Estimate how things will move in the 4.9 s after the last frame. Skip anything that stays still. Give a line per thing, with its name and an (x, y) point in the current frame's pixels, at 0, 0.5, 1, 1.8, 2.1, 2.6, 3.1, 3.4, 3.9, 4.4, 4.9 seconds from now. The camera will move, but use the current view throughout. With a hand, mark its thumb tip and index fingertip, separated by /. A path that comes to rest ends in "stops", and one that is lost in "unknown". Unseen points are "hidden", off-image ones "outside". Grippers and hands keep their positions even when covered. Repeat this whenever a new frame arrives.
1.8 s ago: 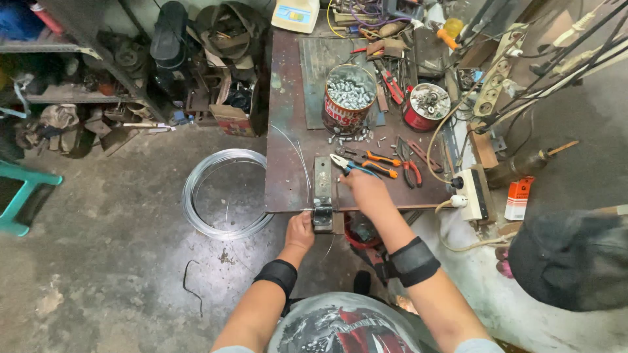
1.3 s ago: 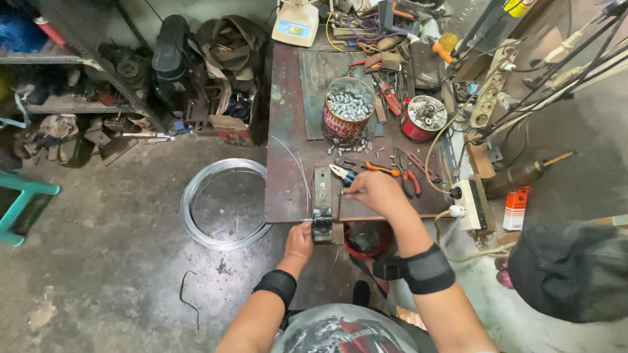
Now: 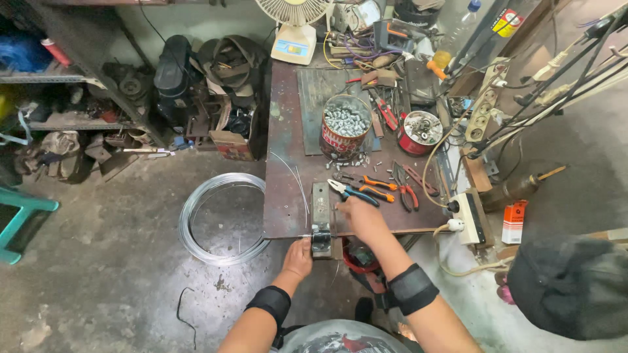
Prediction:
metal crank handle of wire winder: (336, 217) (338, 217) (341, 237) (337, 221) (333, 218) (337, 224) (338, 238) (339, 239) (335, 242) (333, 256) (339, 249)
long thin silver wire strand: (336, 272) (337, 269) (335, 270) (333, 269) (332, 267) (330, 271) (329, 273) (331, 274) (309, 283) (323, 292) (330, 277)
right hand: (344, 220)/(337, 210) (347, 212)/(344, 204) (351, 244)/(347, 236) (346, 219)/(345, 209) (344, 225)/(336, 213) (346, 226)/(346, 217) (347, 242)/(337, 237) (343, 243)/(339, 236) (340, 248)/(339, 242) (344, 268)/(346, 272) (350, 262)/(350, 264)

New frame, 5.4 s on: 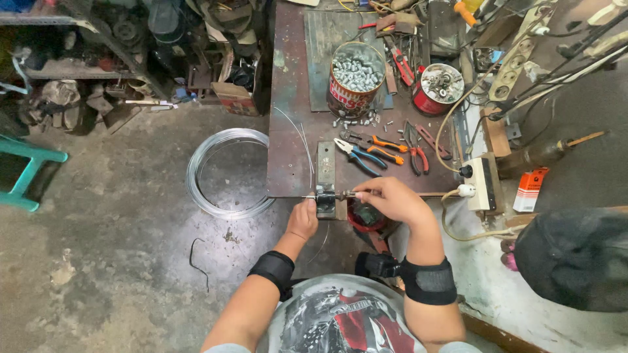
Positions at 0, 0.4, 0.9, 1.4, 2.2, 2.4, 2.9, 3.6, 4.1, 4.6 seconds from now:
metal crank handle of wire winder: (346, 195) (344, 181) (340, 177) (339, 176) (339, 184) (340, 188) (340, 209) (343, 211) (344, 190) (342, 180)
long thin silver wire strand: (326, 235) (326, 237) (331, 244) (341, 239) (329, 238) (336, 237) (326, 241) (334, 234) (325, 241) (326, 244)
left hand: (312, 200)/(316, 196) (311, 199)/(314, 193) (310, 198)/(314, 192) (317, 209)/(321, 193) (323, 209)/(321, 190) (322, 209)/(323, 194) (323, 210)/(325, 200) (325, 212)/(328, 195) stops
right hand: (359, 199)/(355, 192) (355, 176)/(352, 167) (352, 167)/(350, 160) (352, 169)/(348, 162) (352, 187)/(345, 173) (352, 195)/(345, 182) (351, 227)/(350, 216) (358, 228)/(355, 219) (358, 191)/(354, 182) (353, 176)/(350, 168)

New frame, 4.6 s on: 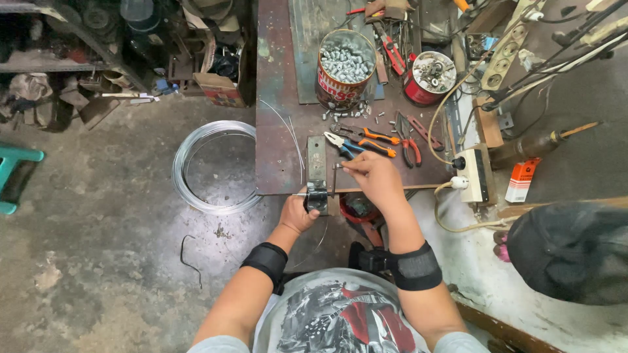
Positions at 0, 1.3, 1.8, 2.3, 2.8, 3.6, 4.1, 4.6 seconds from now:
metal crank handle of wire winder: (336, 176) (336, 179) (335, 213) (330, 184) (335, 176) (333, 181) (335, 208) (337, 197)
long thin silver wire strand: (320, 241) (305, 253) (155, 223) (120, 218) (143, 216) (118, 219) (137, 222) (126, 221)
left hand: (321, 211)/(325, 191) (321, 210)/(316, 185) (321, 208)/(314, 189) (320, 208)/(309, 195) (322, 205)/(313, 192) (306, 188)/(308, 191) (308, 188)/(304, 203) (309, 186)/(304, 204)
right hand: (347, 172)/(343, 163) (348, 185)/(344, 175) (350, 229)/(343, 220) (340, 188)/(338, 182) (344, 167)/(342, 160) (339, 179)/(339, 173) (341, 219)/(344, 217) (352, 204)/(349, 197)

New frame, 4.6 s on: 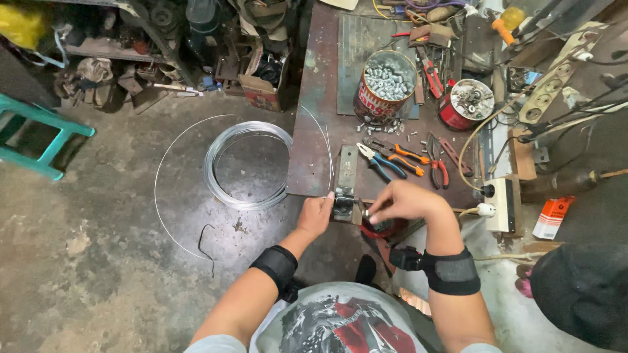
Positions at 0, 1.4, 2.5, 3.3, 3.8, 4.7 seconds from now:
orange-handled pliers: (400, 156) (400, 156) (389, 145) (382, 147) (379, 150) (389, 137)
metal crank handle of wire winder: (363, 209) (362, 183) (362, 209) stops
long thin silver wire strand: (157, 206) (279, 169) (267, 119) (253, 85) (266, 99) (255, 126)
left hand: (332, 194)/(324, 211) (352, 167)/(355, 155) (359, 161)/(350, 152) (356, 166)/(356, 148) (357, 167)/(355, 146) (351, 138)/(343, 143)
right hand: (374, 218)/(371, 211) (381, 182)/(387, 170) (403, 152)/(408, 142) (402, 144)/(397, 139) (394, 149)/(386, 139) (399, 143)/(400, 131)

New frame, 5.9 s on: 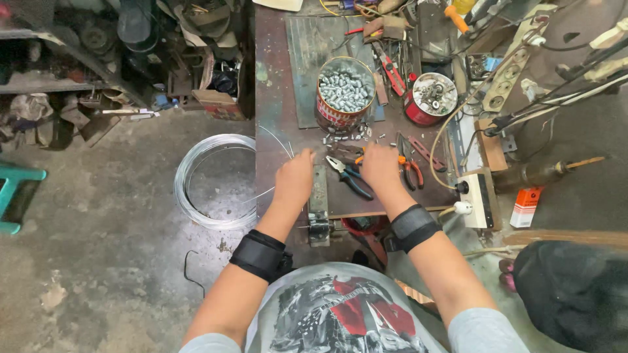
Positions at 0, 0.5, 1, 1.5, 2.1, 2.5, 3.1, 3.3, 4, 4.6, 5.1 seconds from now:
orange-handled pliers: (358, 155) (355, 164) (359, 175) stops
metal crank handle of wire winder: (338, 230) (338, 230) (338, 230) (337, 229) (337, 237) (338, 237) (338, 226) (337, 222) (331, 214) stops
long thin silver wire strand: (261, 195) (308, 174) (304, 187) (247, 258) (251, 275) (263, 269) (264, 259) (268, 250) (270, 252) (295, 233) (254, 257)
left hand: (314, 158)/(308, 158) (305, 181)/(309, 174) (303, 201)/(305, 194) (299, 229)/(291, 240) (298, 239)/(296, 243) (296, 233)/(302, 244) (305, 235)/(307, 237) (300, 230)/(306, 241) (304, 235)/(307, 243) (305, 236)/(312, 242) (306, 235)/(302, 253)
right hand: (367, 159)/(372, 154) (353, 184)/(365, 167) (345, 197)/(347, 188) (342, 236)/(346, 228) (342, 240)/(344, 240) (343, 241)/(344, 241) (342, 235)/(346, 230) (342, 228)/(341, 222) (339, 203)/(339, 196) (338, 205)/(337, 199) (343, 209)/(337, 202)

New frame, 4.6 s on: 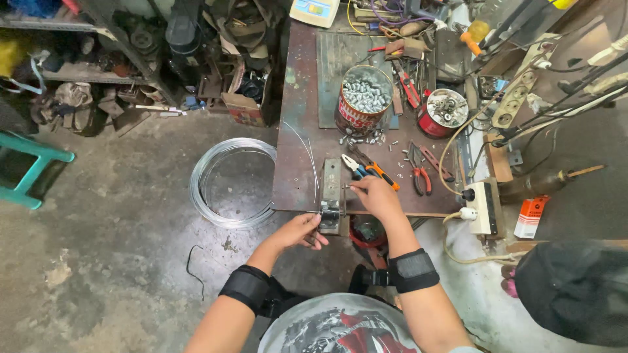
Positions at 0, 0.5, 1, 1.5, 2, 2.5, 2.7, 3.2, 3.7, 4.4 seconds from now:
metal crank handle of wire winder: (345, 197) (347, 199) (347, 206) (345, 222) (347, 231) (350, 210) (348, 202) (346, 196) (343, 229) (342, 202)
long thin silver wire strand: (310, 213) (269, 232) (277, 231) (285, 217) (289, 216) (284, 218) (286, 217) (287, 219) (287, 219) (313, 214)
left hand: (319, 215)/(324, 224) (320, 216)/(314, 234) (318, 215)/(310, 237) (316, 213)/(313, 228) (317, 216)/(314, 229) (318, 214)/(317, 225) (318, 216)/(316, 226) (318, 215)/(316, 225) (317, 215)/(316, 225) (318, 216)/(321, 221)
right hand: (353, 189)/(352, 184) (356, 194)/(352, 188) (352, 204)/(348, 200) (351, 230)/(352, 230) (358, 251)/(356, 248) (363, 218)/(359, 211) (359, 202)/(354, 193) (354, 188)/(352, 183) (353, 247)/(352, 235) (353, 200)/(345, 191)

